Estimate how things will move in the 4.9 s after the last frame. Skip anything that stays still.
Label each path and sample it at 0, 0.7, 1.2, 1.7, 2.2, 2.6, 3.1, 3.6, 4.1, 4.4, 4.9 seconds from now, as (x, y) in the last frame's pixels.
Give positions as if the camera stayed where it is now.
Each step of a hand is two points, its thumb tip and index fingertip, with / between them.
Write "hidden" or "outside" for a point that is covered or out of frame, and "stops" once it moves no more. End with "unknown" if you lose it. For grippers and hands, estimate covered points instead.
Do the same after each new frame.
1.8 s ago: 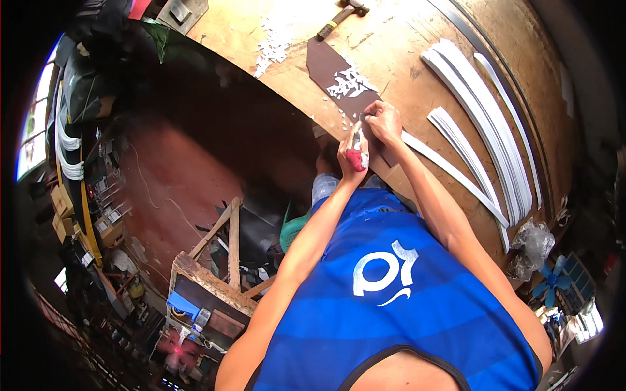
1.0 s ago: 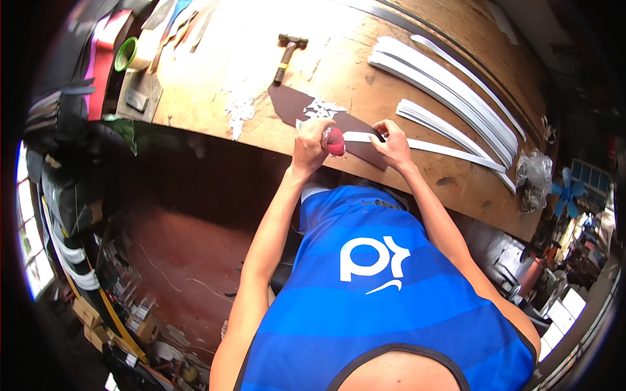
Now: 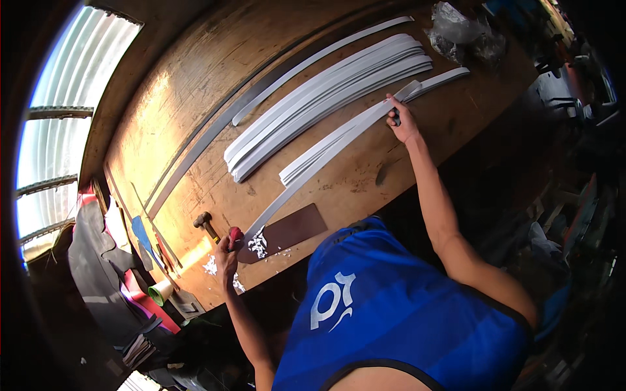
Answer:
red-handled knife: (235, 238) (231, 165) (226, 201) (272, 263) (278, 268) (283, 253) (294, 261) (286, 265) (295, 260) (294, 262) (303, 260)
long white strip: (328, 156) (317, 101) hidden hidden hidden hidden hidden hidden hidden hidden hidden
long white strip: hidden hidden hidden hidden hidden (357, 124) (355, 159) (343, 171) stops
small dark metal template: (395, 117) hidden hidden hidden (280, 129) (301, 157) (309, 208) (296, 222) (292, 226) stops
left hand: (242, 242)/(239, 240) (234, 170)/(231, 168) (236, 195)/(233, 198) (276, 252)/(279, 256) (279, 256)/(282, 263) (286, 242)/(278, 240) (295, 246)/(289, 240) (281, 249)/(274, 244) (292, 249)/(282, 240) (289, 247)/(282, 241) (295, 246)/(289, 240)
right hand: (392, 98)/(387, 95) (402, 73)/(403, 77) (316, 145)/(315, 143) (286, 129)/(282, 123) (283, 133)/(277, 127) (304, 165)/(298, 156) (312, 213)/(306, 207) (300, 225)/(292, 221) (300, 226)/(286, 225) (302, 225)/(294, 223) (299, 227)/(293, 226)

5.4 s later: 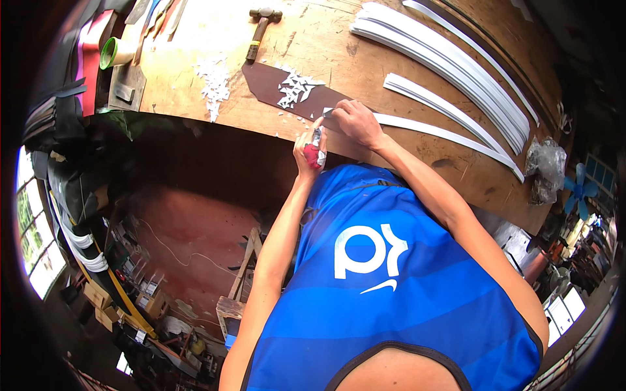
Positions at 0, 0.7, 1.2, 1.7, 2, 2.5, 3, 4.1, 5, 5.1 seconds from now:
red-handled knife: (314, 151) (315, 149) (318, 151) (318, 151) (317, 150) (315, 149) (319, 151) (298, 130) (308, 127) (308, 129)

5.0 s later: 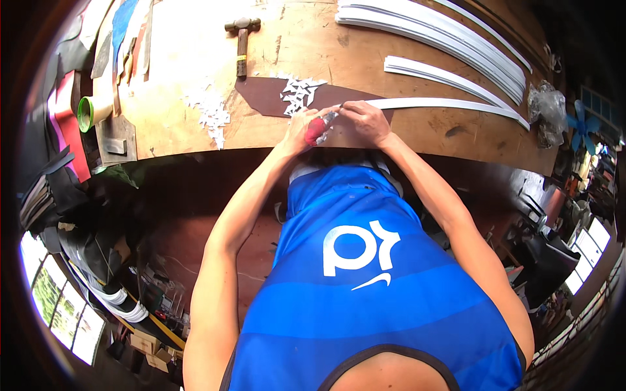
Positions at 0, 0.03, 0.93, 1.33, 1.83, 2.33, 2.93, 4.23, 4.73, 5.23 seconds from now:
red-handled knife: (318, 129) (318, 130) (313, 138) (314, 131) (300, 138) (306, 130) (305, 122) (349, 147) (350, 150) (354, 145)
left hand: (327, 127)/(334, 111) (326, 129)/(333, 113) (325, 131)/(332, 115) (326, 131)/(333, 114) (319, 127)/(323, 117) (324, 125)/(329, 114) (322, 117)/(327, 110) (344, 129)/(334, 122) stops
right hand: (350, 118)/(341, 112) (350, 118)/(341, 111) (351, 117)/(341, 111) (352, 115)/(343, 110) (349, 114)/(338, 110) (346, 115)/(339, 111) (348, 114)/(339, 111) (340, 111)/(334, 108) stops

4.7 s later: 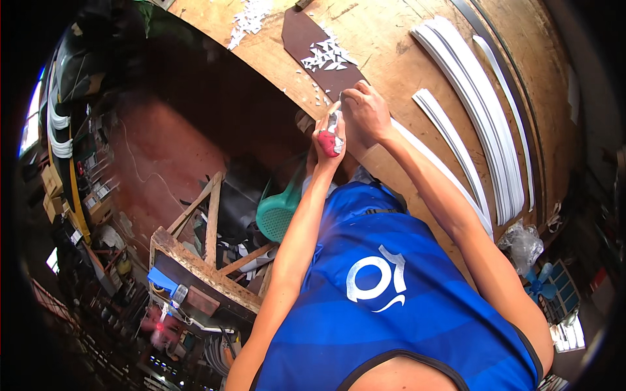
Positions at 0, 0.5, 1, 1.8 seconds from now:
red-handled knife: (330, 137) (336, 134) (337, 134) (341, 97)
small dark metal template: (343, 98) (346, 96) (345, 96) (399, 107)
left hand: (339, 115)/(337, 104) (343, 112)/(341, 101) (345, 115)/(342, 103) (340, 95)/(345, 79)
right hand: (349, 101)/(346, 95) (350, 100)/(347, 95) (351, 99)/(348, 93) (393, 104)/(399, 100)

